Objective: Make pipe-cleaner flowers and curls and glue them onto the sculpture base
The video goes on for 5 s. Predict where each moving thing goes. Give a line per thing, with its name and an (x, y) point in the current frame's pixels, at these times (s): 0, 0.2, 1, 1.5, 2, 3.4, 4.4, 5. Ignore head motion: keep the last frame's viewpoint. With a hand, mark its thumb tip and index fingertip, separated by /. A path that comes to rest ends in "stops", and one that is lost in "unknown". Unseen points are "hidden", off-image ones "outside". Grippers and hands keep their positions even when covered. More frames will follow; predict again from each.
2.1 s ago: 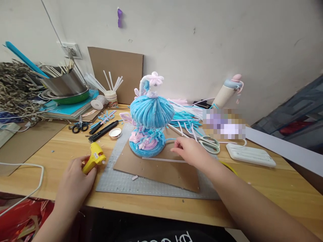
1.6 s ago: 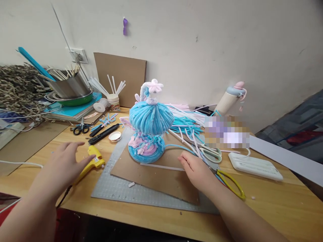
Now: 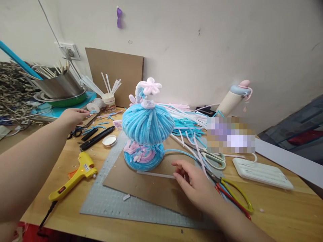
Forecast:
short wavy blue pipe cleaner: (90, 112) (78, 115) (129, 149) stops
left hand: (95, 112)/(89, 114) (85, 122)/(81, 118) (131, 156)/(127, 156) (132, 156)/(128, 156) (130, 154)/(128, 156) (130, 155)/(127, 155) (124, 150)/(130, 146) (128, 154)/(131, 147)

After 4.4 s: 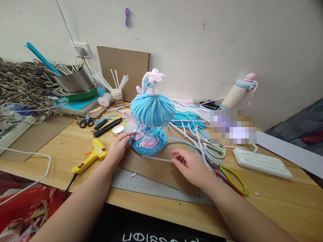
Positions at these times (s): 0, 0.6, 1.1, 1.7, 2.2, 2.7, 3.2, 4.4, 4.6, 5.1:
yellow hot glue gun: (94, 155) (94, 155) (94, 155) (94, 155) (94, 155) (94, 155) (94, 155) (141, 183) stops
short wavy blue pipe cleaner: (135, 136) (136, 136) (135, 136) (135, 136) (161, 171) (166, 171) (169, 161) (171, 164) stops
left hand: (131, 136)/(136, 133) (135, 139)/(136, 134) (136, 139)/(136, 134) (134, 142)/(132, 143) (162, 179)/(160, 181) (164, 172)/(156, 176) (111, 158)/(107, 155) (143, 191)/(148, 190) (142, 190)/(147, 189) unknown
right hand: (175, 160)/(170, 155) (175, 160)/(170, 155) (175, 160)/(170, 156) (175, 160)/(170, 156) (161, 174)/(157, 173) (163, 173)/(163, 175) (168, 165)/(168, 168) (172, 168)/(172, 172) stops

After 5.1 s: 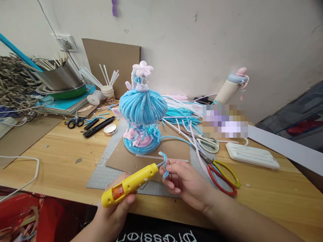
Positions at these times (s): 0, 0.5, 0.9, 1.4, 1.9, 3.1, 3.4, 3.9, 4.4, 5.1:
yellow hot glue gun: (131, 185) (132, 186) (130, 184) (78, 155) (76, 160) stops
short wavy blue pipe cleaner: (165, 163) (167, 163) (166, 169) (162, 167) (159, 183) (151, 172) (154, 163) (151, 164) (126, 136) (127, 137)
right hand: (165, 168)/(165, 171) (167, 167)/(166, 171) (166, 174)/(166, 175) (163, 172)/(164, 176) (162, 188)/(161, 190) (155, 176)/(161, 184) (159, 169)/(162, 179) (155, 170)/(157, 180) (161, 167)/(160, 173) (160, 170)/(159, 175)

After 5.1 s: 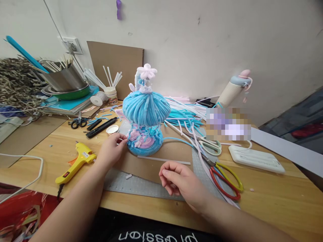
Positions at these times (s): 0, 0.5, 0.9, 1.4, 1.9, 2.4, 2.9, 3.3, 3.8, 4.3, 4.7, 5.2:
left hand: (128, 140)/(127, 141) (130, 140)/(128, 142) (130, 140)/(128, 140) (129, 136)/(129, 132) stops

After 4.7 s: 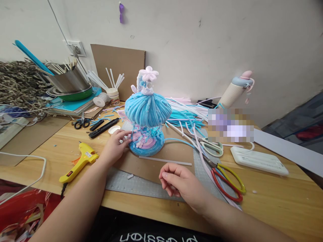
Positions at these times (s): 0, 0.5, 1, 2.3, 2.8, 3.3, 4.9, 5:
left hand: (132, 139)/(133, 133) (130, 136)/(131, 131) (131, 137)/(134, 133) (121, 138)/(122, 132) (124, 145)/(130, 140) (126, 151)/(140, 141) (124, 144)/(127, 141) (123, 144)/(126, 140)

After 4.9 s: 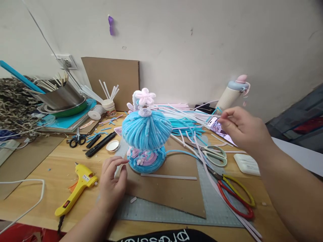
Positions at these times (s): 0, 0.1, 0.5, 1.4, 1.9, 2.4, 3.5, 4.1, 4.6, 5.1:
bunch of white and pale pink pipe cleaners: (174, 111) (174, 111) (174, 111) (174, 111) (169, 101) (168, 101) (172, 95) stops
left hand: (124, 166)/(128, 162) (124, 165)/(127, 162) (123, 163)/(125, 160) (123, 163)/(125, 160) (124, 163)/(126, 161) (124, 164)/(125, 168) (125, 165)/(126, 168) (126, 165)/(126, 169) (125, 165)/(125, 167) (120, 162)/(121, 158)
right hand: (219, 120)/(221, 121) (216, 111)/(216, 112) (198, 106)/(203, 106) (177, 114)/(176, 113) (170, 110)/(169, 106) (168, 109)/(168, 108) (171, 103)/(172, 98) unknown

